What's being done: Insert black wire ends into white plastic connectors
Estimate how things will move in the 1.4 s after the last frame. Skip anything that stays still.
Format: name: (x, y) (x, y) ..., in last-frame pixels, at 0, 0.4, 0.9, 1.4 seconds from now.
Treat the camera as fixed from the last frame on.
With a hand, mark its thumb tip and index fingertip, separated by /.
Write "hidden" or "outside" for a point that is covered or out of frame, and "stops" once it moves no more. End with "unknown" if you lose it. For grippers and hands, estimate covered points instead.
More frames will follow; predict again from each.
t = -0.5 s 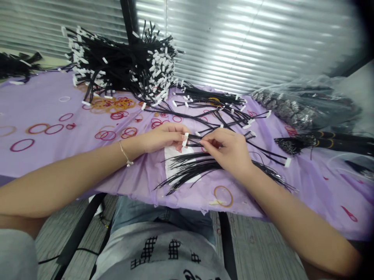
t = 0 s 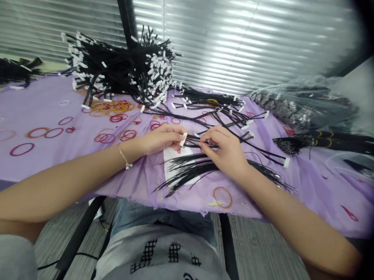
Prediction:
left hand: (187, 140)/(191, 139) (186, 137)/(190, 135) (192, 147)/(193, 145) (192, 148)/(191, 148)
right hand: (203, 143)/(201, 144) (201, 142)/(198, 140) (202, 143)/(202, 147) (197, 145)/(195, 148)

